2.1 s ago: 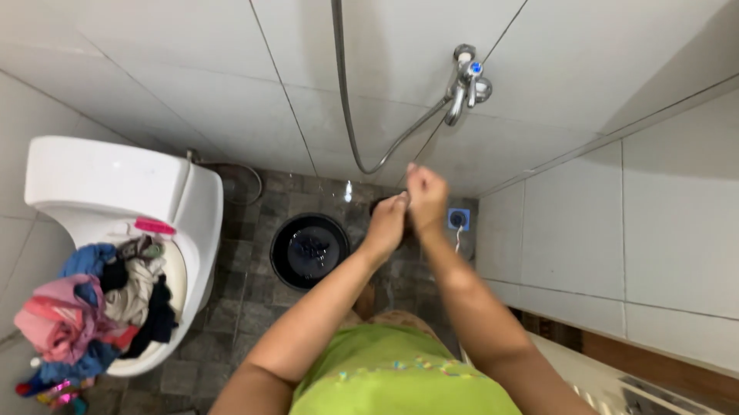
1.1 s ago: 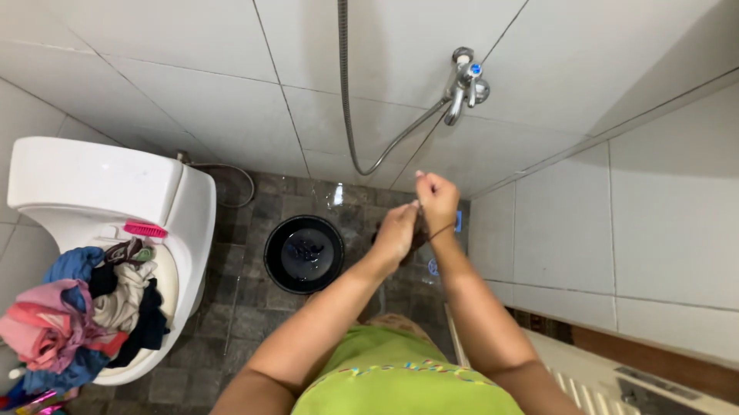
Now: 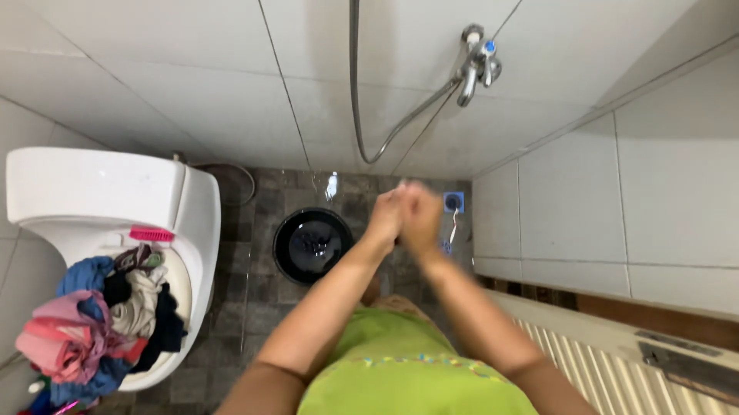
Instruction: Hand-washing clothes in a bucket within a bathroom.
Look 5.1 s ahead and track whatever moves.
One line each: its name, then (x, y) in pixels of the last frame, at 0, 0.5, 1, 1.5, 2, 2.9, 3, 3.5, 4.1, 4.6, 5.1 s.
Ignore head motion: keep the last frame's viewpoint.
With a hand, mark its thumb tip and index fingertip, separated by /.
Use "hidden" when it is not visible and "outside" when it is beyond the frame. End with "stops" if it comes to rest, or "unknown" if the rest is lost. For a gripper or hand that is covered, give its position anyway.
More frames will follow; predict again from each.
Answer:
dark brown garment: (401, 231) (413, 207) (432, 200) (418, 211) (406, 219) (410, 230) (407, 229) (423, 211) (418, 190) (414, 211) (403, 211)
left hand: (408, 192)/(411, 206) (412, 178)/(428, 182) (399, 184)/(401, 192) (415, 179)/(428, 182) (408, 173)/(415, 189) (411, 175)/(413, 197) (409, 177)/(415, 193) (422, 171)/(430, 185) (406, 141)/(418, 141) (412, 162)/(422, 181) (404, 172)/(406, 188)
right hand: (400, 189)/(407, 203) (424, 175)/(417, 187) (503, 155)/(491, 180) (420, 155)/(420, 174) (408, 171)/(413, 185) (417, 173)/(415, 185) (411, 171)/(410, 186) (430, 160)/(429, 178) (457, 182)/(453, 192) (421, 169)/(419, 180) (407, 180)/(405, 184)

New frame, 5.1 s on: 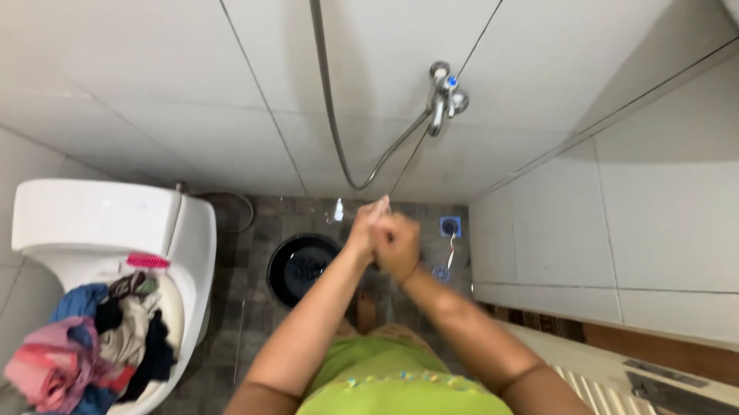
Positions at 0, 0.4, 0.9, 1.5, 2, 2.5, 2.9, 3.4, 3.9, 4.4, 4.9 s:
dark brown garment: (386, 236) (394, 225) (394, 216) (393, 224) (388, 241) (390, 237) (393, 230) (398, 227) (383, 239) (381, 232) hidden
left hand: (388, 198)/(390, 213) (386, 195)/(400, 206) (365, 183)/(378, 189) (389, 198)/(392, 217) (386, 201)/(395, 216) (391, 204)/(397, 220) (390, 204)/(400, 217) (392, 202)/(400, 214) (390, 211)/(396, 217) (392, 206)/(396, 208) (387, 192)/(388, 214)
right hand: (386, 207)/(386, 210) (392, 181)/(397, 195) (412, 200)/(406, 211) (390, 193)/(388, 200) (387, 195)/(387, 204) (392, 195)/(394, 209) (390, 204)/(393, 214) (394, 196)/(400, 212) (382, 205)/(384, 216) (412, 197)/(386, 196) (390, 189)/(391, 204)

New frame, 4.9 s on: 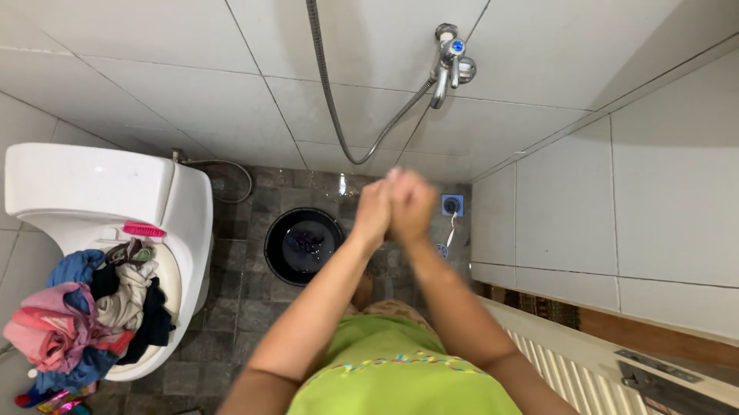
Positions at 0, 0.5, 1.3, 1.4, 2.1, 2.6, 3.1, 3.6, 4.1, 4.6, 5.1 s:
dark brown garment: hidden hidden (388, 234) (391, 237) (377, 213) (391, 199) (366, 189) (393, 184) (410, 190) (434, 193) (421, 196)
left hand: (388, 170)/(389, 194) (389, 189)/(389, 206) (388, 202)/(395, 213) (390, 205)/(399, 219) (367, 176)/(381, 180) (358, 202)/(358, 203) (345, 164)/(360, 165) (360, 174)/(361, 165) (349, 170)/(350, 168) (415, 202)/(411, 203) (383, 186)/(377, 184)
right hand: (392, 168)/(392, 184) (392, 192)/(390, 196) (392, 189)/(395, 202) (387, 193)/(390, 206) (405, 180)/(375, 175) (432, 159)/(403, 169) (411, 184)/(400, 180) (429, 176)/(418, 172) (458, 187)/(444, 163) (465, 183)/(461, 171) (465, 177)/(466, 166)

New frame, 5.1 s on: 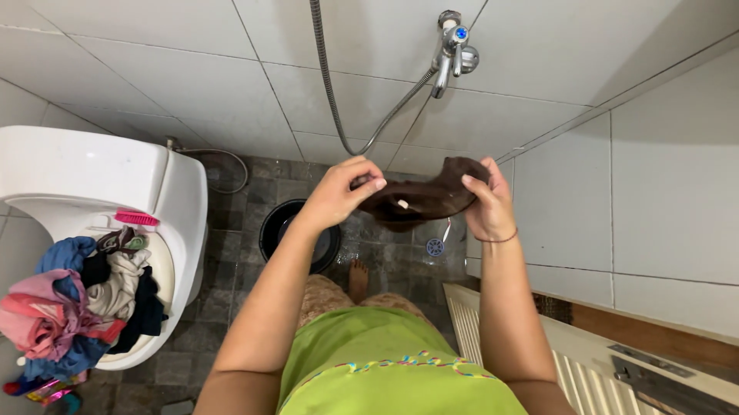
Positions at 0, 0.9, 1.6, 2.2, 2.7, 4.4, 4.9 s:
dark brown garment: (421, 196) (410, 213) (374, 249) (234, 324) (119, 359) outside outside
left hand: (383, 185)/(377, 183) (402, 173)/(415, 182) (364, 280)/(359, 268) (251, 357)/(246, 338) (76, 376)/(92, 368) outside unknown
right hand: (467, 177)/(468, 166) (405, 151)/(414, 169) (381, 211)/(369, 227) (209, 297)/(193, 315) (130, 319)/(128, 322) (165, 375)/(173, 373) (157, 367)/(152, 365)

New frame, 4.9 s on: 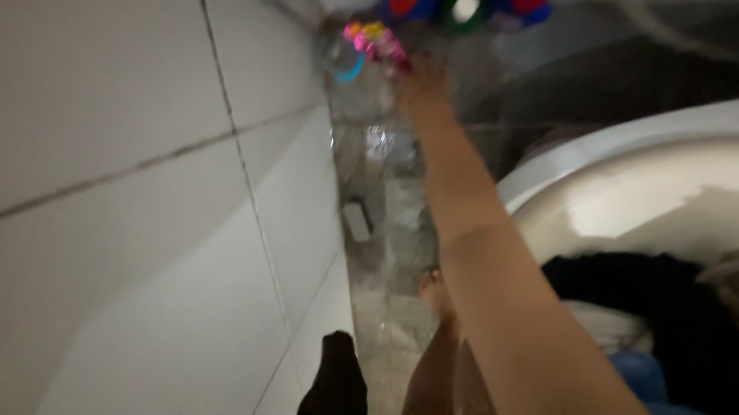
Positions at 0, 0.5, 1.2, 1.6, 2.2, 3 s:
pink Rinso detergent packet: (376, 44) outside hidden hidden hidden hidden
right hand: (385, 97)/(387, 76) outside unknown

